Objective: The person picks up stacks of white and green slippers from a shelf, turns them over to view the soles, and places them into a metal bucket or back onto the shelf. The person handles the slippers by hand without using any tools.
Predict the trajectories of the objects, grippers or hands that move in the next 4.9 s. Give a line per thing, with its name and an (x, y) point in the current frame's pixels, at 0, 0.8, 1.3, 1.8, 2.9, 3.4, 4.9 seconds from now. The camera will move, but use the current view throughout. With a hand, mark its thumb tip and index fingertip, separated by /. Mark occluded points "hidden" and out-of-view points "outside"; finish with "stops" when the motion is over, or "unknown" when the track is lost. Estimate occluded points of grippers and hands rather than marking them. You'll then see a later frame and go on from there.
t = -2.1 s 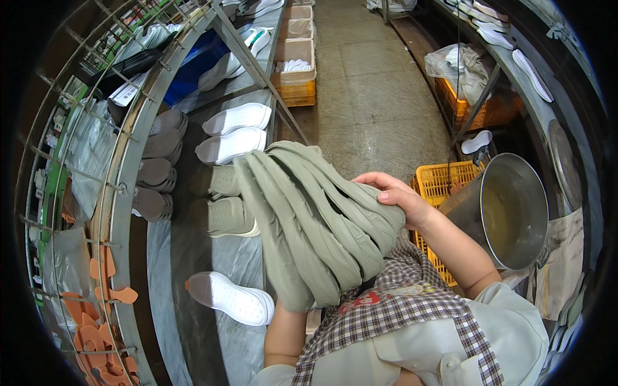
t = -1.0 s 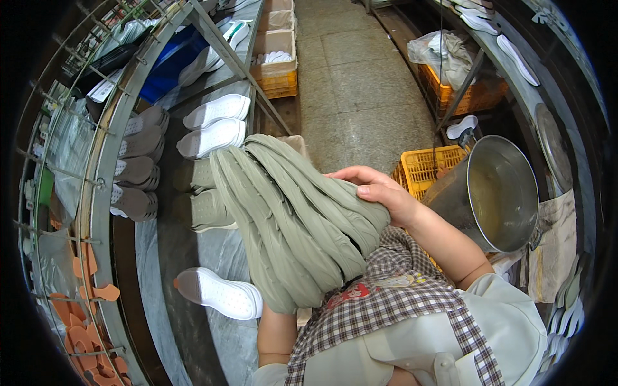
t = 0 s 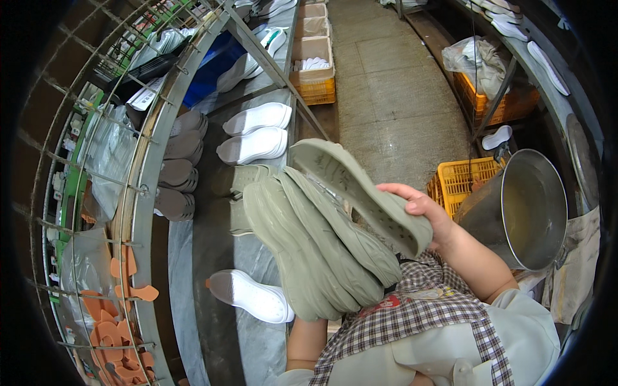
bunch of green slipper soles: (328, 232) (333, 242) (332, 244) (340, 243) (336, 247) (337, 248) hidden
stack of green slipper soles: (238, 216) (238, 216) (238, 216) (238, 216) (238, 216) (238, 216) (253, 222)
left hand: (298, 238)/(322, 218) (300, 244)/(328, 224) (298, 252)/(329, 234) (308, 256)/(334, 234) (311, 249)/(336, 231) (311, 245)/(333, 231) (228, 227)/(239, 222)
right hand: (405, 210)/(372, 193) (390, 250)/(367, 206) (398, 240)/(374, 207) (410, 233)/(368, 211) (393, 245)/(366, 216) (382, 250)/(364, 214) (220, 158)/(229, 169)

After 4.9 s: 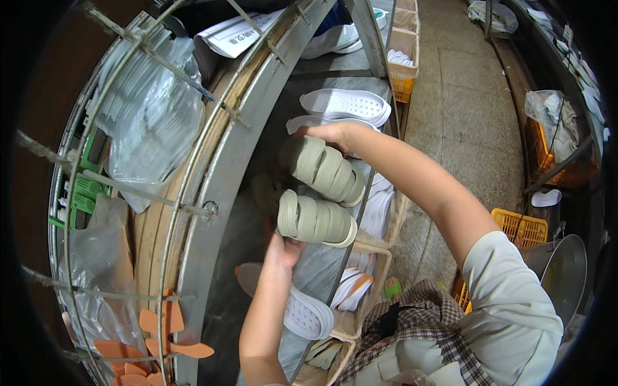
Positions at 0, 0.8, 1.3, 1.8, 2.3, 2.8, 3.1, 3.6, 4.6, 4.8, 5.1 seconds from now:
stack of green slipper soles: (321, 169) (318, 175) (482, 216) (534, 326) outside outside outside outside outside outside outside
stack of green slipper soles: (309, 218) (298, 230) (427, 246) (489, 273) (509, 354) outside outside outside outside outside outside
left hand: (279, 217)/(292, 213) (258, 215)/(282, 202) (389, 251)/(370, 207) (489, 257)/(508, 266) (523, 347)/(521, 359) outside outside outside outside outside outside
right hand: (295, 139)/(300, 153) (293, 138)/(301, 141) (507, 208)/(485, 175) (547, 333)/(545, 305) outside outside outside outside outside outside unknown

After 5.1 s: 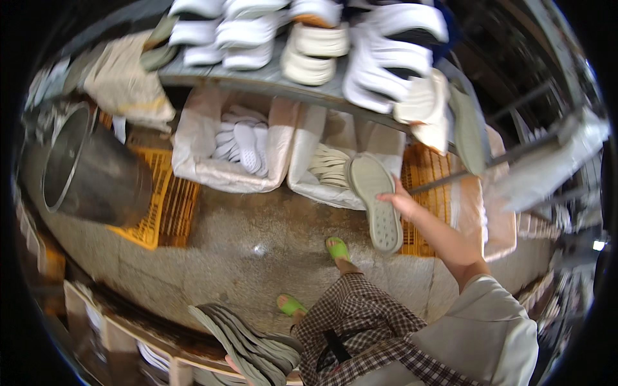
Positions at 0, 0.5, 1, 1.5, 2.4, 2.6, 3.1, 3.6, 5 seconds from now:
stack of green slipper soles: (377, 203) (357, 146) (350, 154) (344, 156) (344, 156) (344, 156) (344, 156) (344, 156) hidden
stack of green slipper soles: (249, 345) (332, 276) (327, 246) (314, 237) (365, 130) (352, 124) (358, 138) (317, 159) hidden
left hand: (237, 360)/(231, 347) (332, 311)/(332, 307) (338, 282)/(333, 291) (341, 275)/(322, 278) (337, 290)/(318, 286) (359, 307)/(340, 307) (365, 318)/(359, 318) (325, 344)/(335, 349) unknown
right hand: (378, 197)/(391, 176) (358, 147)/(354, 126) (350, 160)/(354, 137) (339, 149)/(346, 130) (379, 139)/(385, 121) (362, 126)/(361, 110) (347, 132)/(352, 120) (342, 233)/(333, 230) (86, 298)/(84, 295)

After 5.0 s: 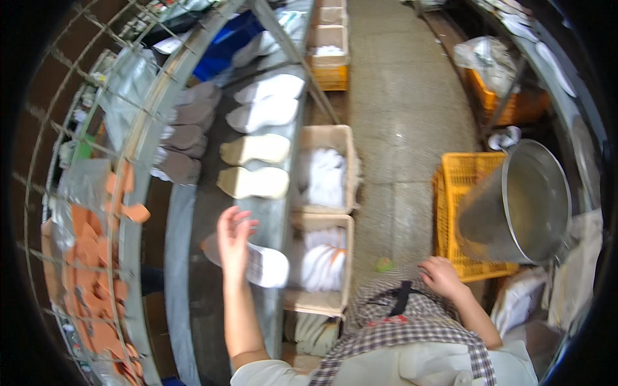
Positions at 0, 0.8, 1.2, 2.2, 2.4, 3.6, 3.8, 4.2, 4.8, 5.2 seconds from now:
stack of white soles with grey-green tread: (196, 96) (196, 96) (191, 111) (202, 101) (209, 93) (252, 73) (274, 76) (325, 66) (367, 78) (365, 80)
left hand: (247, 222)/(237, 207) (207, 100)/(212, 106) (204, 105)/(204, 113) (211, 96)/(214, 93) (217, 92)/(222, 89) (268, 108)/(259, 110) (268, 94)/(260, 95) (297, 50)/(314, 55) (351, 63)/(366, 74) (348, 66)/(363, 78)
right hand: (423, 275)/(421, 266) (421, 178)/(419, 172) (396, 154)/(396, 150) (371, 122)/(368, 119) (348, 96)/(344, 94) (280, 66)/(261, 78) (307, 65)/(287, 78) (355, 60)/(346, 75) (394, 77)/(367, 88) (390, 80)/(364, 92)

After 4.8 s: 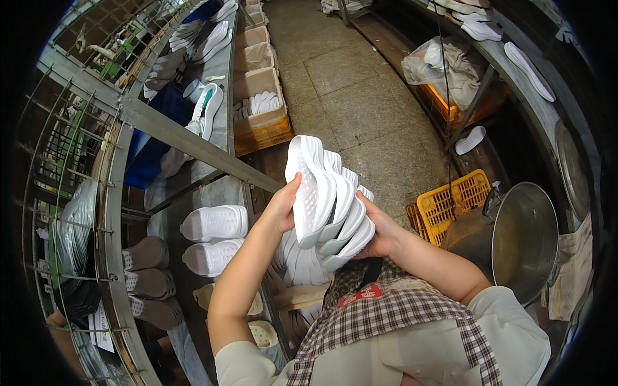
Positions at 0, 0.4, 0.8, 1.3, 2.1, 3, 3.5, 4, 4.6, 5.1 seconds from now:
stack of white soles with grey-green tread: (326, 205) (324, 206) (322, 209) (322, 207) (318, 187) (324, 201) (318, 203) (315, 193) (314, 204) (312, 209)
left hand: (299, 173)/(320, 179) (296, 178)/(318, 184) (292, 179)/(313, 186) (301, 177)/(318, 187) (278, 187)/(294, 170) (301, 221)/(311, 205) (277, 219)/(300, 198) (273, 216)/(298, 202) (266, 227)/(286, 217) (266, 230)/(282, 230)
right hand: (359, 189)/(328, 211) (355, 194)/(326, 215) (354, 193)/(324, 214) (356, 195)/(329, 214) (348, 202)/(356, 175) (357, 203)/(351, 142) (375, 179)/(357, 170) (377, 169)/(347, 153) (380, 195)/(346, 186) (370, 211)/(341, 203)

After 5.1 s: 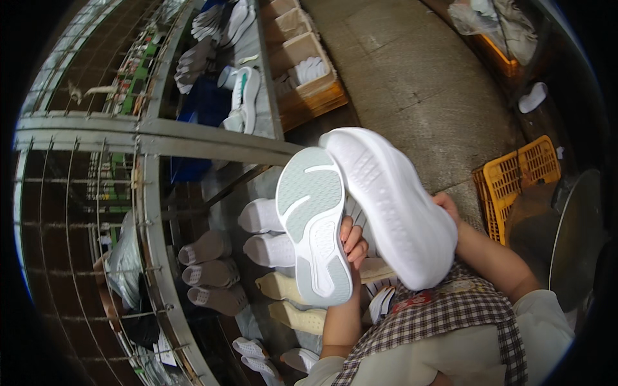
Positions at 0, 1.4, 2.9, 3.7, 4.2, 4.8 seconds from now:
stack of white soles with grey-green tread: (367, 212) (403, 204) (355, 248) (359, 208) stops
small stack of white soles: (260, 215) (264, 207) (354, 241) (346, 208) (353, 217) (353, 217)
left hand: (320, 230)/(337, 230) (301, 214)/(279, 212) (358, 287)/(352, 285) (357, 225)/(348, 227) (355, 236)/(351, 241) (248, 315)/(240, 317)
right hand: (433, 203)/(402, 191) (413, 185)/(401, 196) (408, 185)/(408, 185) (440, 231)/(440, 232) (438, 231)/(438, 230) (419, 215)/(420, 217)

